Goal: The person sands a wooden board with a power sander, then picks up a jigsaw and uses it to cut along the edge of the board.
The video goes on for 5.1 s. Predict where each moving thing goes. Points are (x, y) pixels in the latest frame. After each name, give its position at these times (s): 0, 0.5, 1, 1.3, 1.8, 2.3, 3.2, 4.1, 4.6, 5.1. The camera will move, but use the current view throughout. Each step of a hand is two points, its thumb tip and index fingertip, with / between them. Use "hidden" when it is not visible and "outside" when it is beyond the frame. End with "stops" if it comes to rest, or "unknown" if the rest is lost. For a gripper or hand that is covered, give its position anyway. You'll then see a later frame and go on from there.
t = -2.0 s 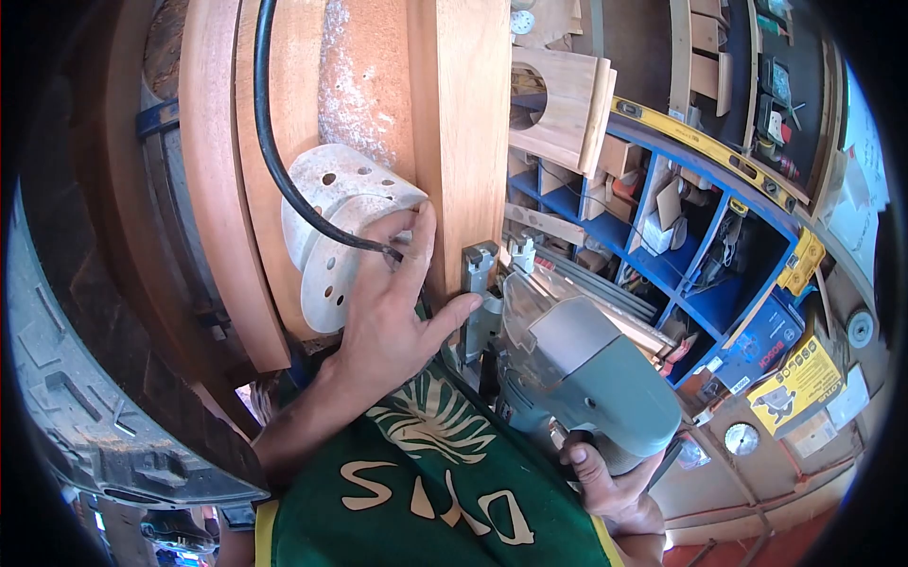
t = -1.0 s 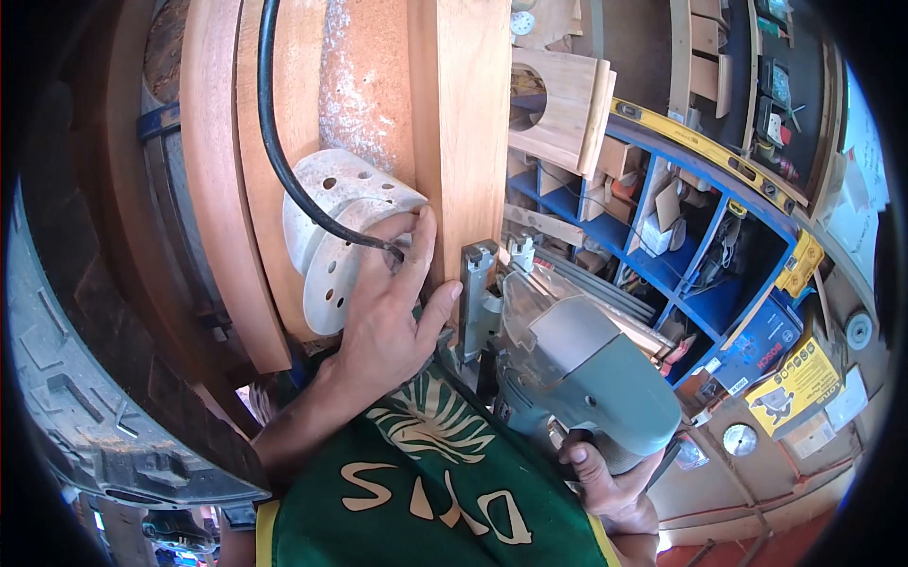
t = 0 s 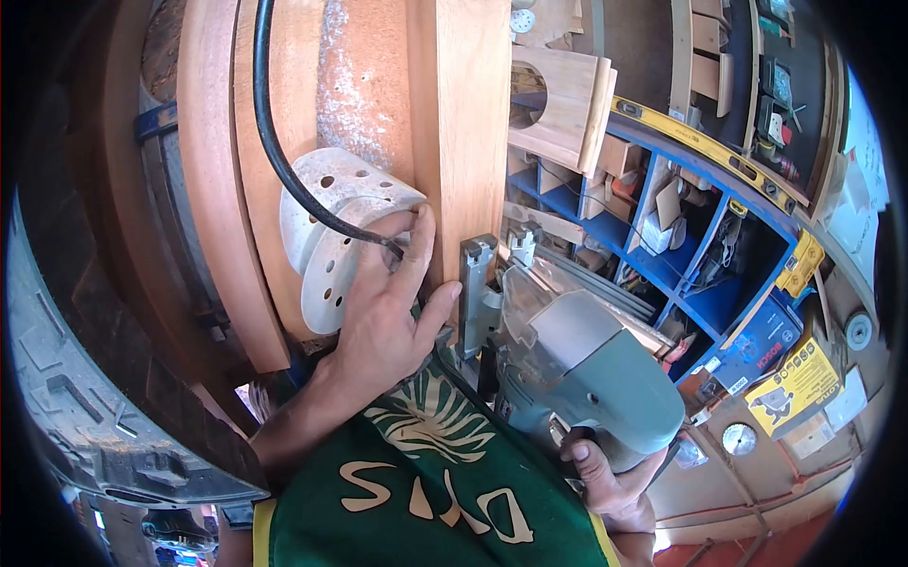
teal electric jigsaw: (573, 360) (574, 358) (574, 357) (576, 355) (578, 353) (580, 350) (583, 348) (586, 341) stops
right hand: (574, 448)/(602, 396) (573, 446)/(614, 391) (579, 444)/(614, 389) (576, 444)/(618, 389) (576, 444)/(621, 388) (580, 442)/(628, 382) (582, 439)/(636, 379) (587, 436)/(637, 370) stops

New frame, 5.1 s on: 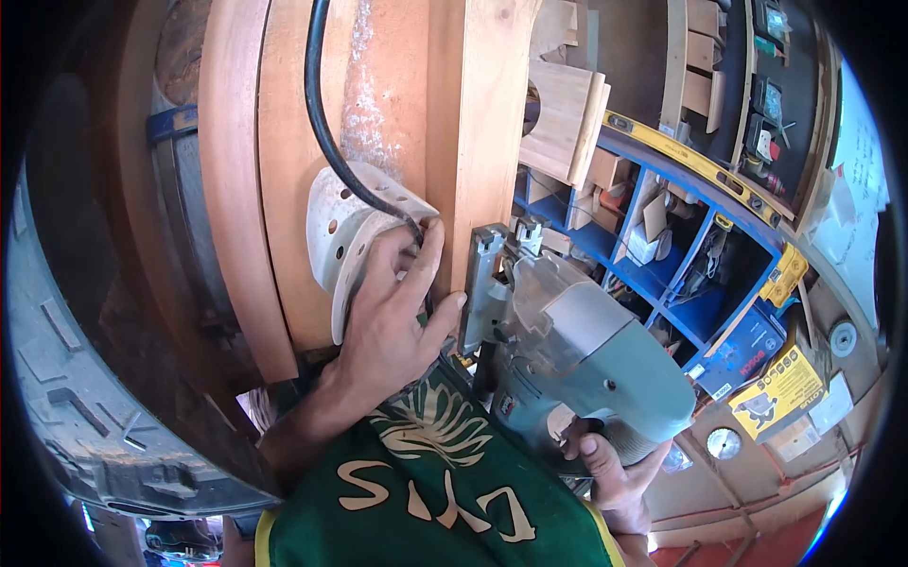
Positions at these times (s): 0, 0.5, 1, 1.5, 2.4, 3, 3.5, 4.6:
left hand: (452, 300)/(438, 223) (452, 302)/(437, 222) (468, 302)/(428, 216) (478, 284)/(432, 213) (478, 277)/(432, 218) (460, 266)/(437, 214) stops
right hand: (581, 439)/(622, 380) (582, 437)/(616, 383) (572, 442)/(605, 391) (582, 440)/(595, 403) (586, 439)/(599, 394) (586, 437)/(601, 391) (584, 437)/(612, 383) (583, 438)/(631, 372)

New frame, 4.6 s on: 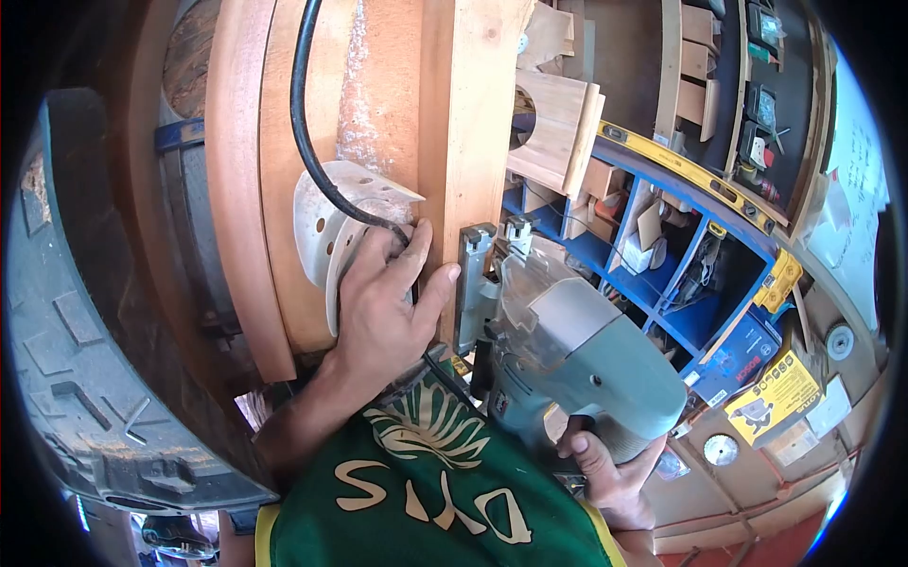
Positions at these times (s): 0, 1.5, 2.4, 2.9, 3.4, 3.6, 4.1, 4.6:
teal electric jigsaw: (567, 349) (575, 339) (579, 331) (581, 326) (584, 321) (585, 318) (597, 297) (590, 304)
right hand: (570, 440)/(618, 376) (579, 432)/(622, 368) (587, 427)/(631, 366) (591, 423)/(635, 360) (595, 418)/(633, 356) (596, 416)/(635, 352) (611, 398)/(641, 342) (607, 407)/(633, 347)

